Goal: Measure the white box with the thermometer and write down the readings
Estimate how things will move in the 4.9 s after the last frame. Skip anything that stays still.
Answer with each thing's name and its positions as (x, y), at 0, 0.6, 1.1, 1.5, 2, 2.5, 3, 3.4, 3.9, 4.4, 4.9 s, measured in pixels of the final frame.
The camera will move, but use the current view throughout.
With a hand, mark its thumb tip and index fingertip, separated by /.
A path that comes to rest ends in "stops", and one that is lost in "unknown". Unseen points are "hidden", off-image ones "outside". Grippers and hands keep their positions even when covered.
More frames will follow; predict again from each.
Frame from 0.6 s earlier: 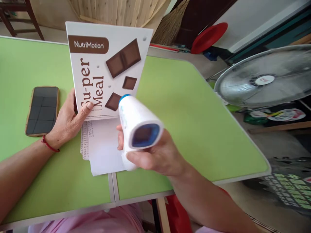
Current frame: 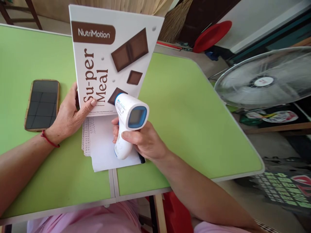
white and blue infrared thermometer: (129, 121) (130, 123) (131, 120) (159, 108) (142, 107) (145, 109) stops
black pen: (141, 157) (141, 157) (141, 157) (141, 157) (141, 157) (131, 121) (144, 145) (124, 140) (124, 140) (100, 123) (100, 125)
left hand: (100, 100)/(95, 87) (99, 100)/(94, 88) (100, 102)/(91, 86) (100, 104)/(92, 87) (95, 102)/(88, 85) (93, 105)/(85, 81) (87, 114)/(87, 88) (85, 108)/(68, 88) (117, 180)/(125, 145) (117, 180)/(125, 144) (117, 179)/(123, 147)
right hand: (117, 136)/(117, 130) (118, 134)/(116, 128) (121, 130)/(126, 126) (157, 121)/(150, 102) (145, 115)/(139, 105) (132, 125)/(125, 118) (132, 152)/(132, 140) (125, 128)/(120, 123) (113, 128)/(112, 124) (99, 117)/(103, 117) (98, 119)/(101, 122)

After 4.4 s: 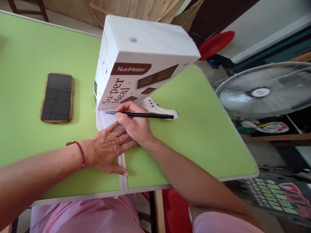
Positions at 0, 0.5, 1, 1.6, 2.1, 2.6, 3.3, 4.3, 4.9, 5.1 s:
right hand: (117, 113)/(120, 113) (115, 114)/(118, 118) (115, 115)/(118, 119) (117, 114)/(119, 118) (114, 115)/(118, 118) (115, 116)/(118, 119) (116, 114)/(119, 118) (117, 114)/(120, 118) stops

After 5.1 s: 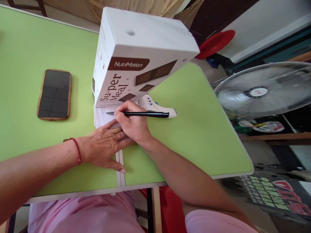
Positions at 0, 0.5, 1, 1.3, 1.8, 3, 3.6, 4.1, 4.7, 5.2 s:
white NutriMotion Super Meal box: (139, 55) (139, 55) (139, 55) (139, 55) (139, 55) (148, 50) (138, 70) (136, 71) (133, 72) (132, 72)
white and blue infrared thermometer: (155, 107) (155, 107) (155, 107) (155, 107) (155, 107) (155, 107) (155, 107) (226, 98) (148, 127) (154, 125)
black pen: (138, 114) (138, 114) (137, 114) (149, 117) (161, 128) (146, 125) (144, 129) stops
left hand: (127, 171)/(135, 140) (127, 171)/(135, 139) (127, 171)/(135, 140) (127, 172)/(136, 138) (123, 170)/(131, 140) (126, 96)/(105, 58) (124, 94)/(111, 71) (125, 93)/(113, 73) (125, 93)/(115, 78) (127, 93)/(117, 77)
right hand: (116, 111)/(119, 115) (117, 111)/(119, 115) (115, 111)/(118, 115) (122, 110)/(122, 114) (152, 112)/(138, 110) (138, 122)/(140, 124) (160, 111)/(154, 99) (185, 113)/(182, 109) (137, 140)/(144, 141) (140, 137)/(148, 139)

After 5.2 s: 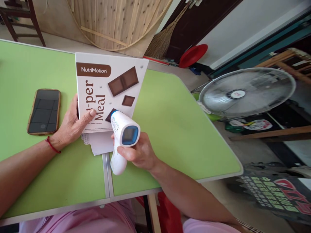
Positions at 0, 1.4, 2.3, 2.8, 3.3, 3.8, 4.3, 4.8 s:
white NutriMotion Super Meal box: (109, 90) (110, 90) (110, 94) (119, 96) (108, 85) stops
white and blue infrared thermometer: (122, 136) (125, 136) (142, 119) (141, 125) (133, 124) stops
black pen: (123, 139) (123, 139) (123, 139) (123, 139) (123, 139) (125, 137) (140, 156) (103, 142)
left hand: (98, 110)/(93, 96) (98, 110)/(94, 95) (98, 114)/(90, 94) (101, 124)/(89, 92) (85, 111)/(70, 89) (112, 163)/(117, 148) (113, 175)/(118, 147) (120, 181)/(115, 144)
right hand: (116, 147)/(124, 149) (118, 147)/(125, 147) (146, 127)/(142, 118) (142, 130)/(132, 122) (138, 123)/(133, 121) (126, 140)/(118, 138) (131, 169)/(137, 163) (97, 143)/(94, 136)

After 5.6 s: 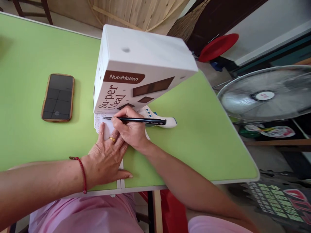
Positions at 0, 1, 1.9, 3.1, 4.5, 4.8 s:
black pen: (135, 120) (133, 120) (135, 120) (138, 119) (137, 119) (159, 127)
right hand: (112, 116)/(116, 120) (111, 118)/(115, 122) (113, 117)/(116, 121) (115, 116)/(119, 120) (114, 116)/(118, 120) (124, 117)/(125, 118)

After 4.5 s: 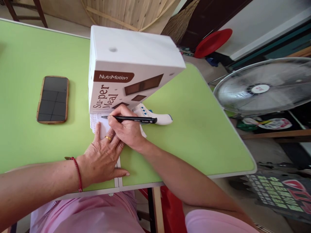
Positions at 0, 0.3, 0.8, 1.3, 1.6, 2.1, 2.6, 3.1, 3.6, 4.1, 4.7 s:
white NutriMotion Super Meal box: (129, 70) (129, 70) (129, 70) (128, 70) (129, 73) (127, 76) (127, 75) stops
white and blue infrared thermometer: (150, 115) (150, 115) (150, 115) (150, 115) (150, 115) (151, 117) (184, 96) (140, 123) stops
black pen: (129, 118) (148, 125) (180, 114) (123, 134) (120, 131) (117, 133) stops
left hand: (129, 172)/(125, 137) (129, 171)/(125, 136) (135, 154)/(119, 148) (113, 109)/(95, 75) (113, 108)/(96, 82) (114, 105)/(102, 96) (113, 101)/(104, 93) (112, 101)/(105, 93) (114, 102)/(106, 94) (113, 102)/(105, 94) (113, 102)/(107, 92)
right hand: (110, 116)/(113, 120) (119, 117)/(120, 118) (145, 113)/(138, 114) (131, 130)/(130, 133) (128, 132)/(128, 134) (152, 122)/(144, 116) (160, 111)/(162, 106) (131, 133)/(139, 134) stops

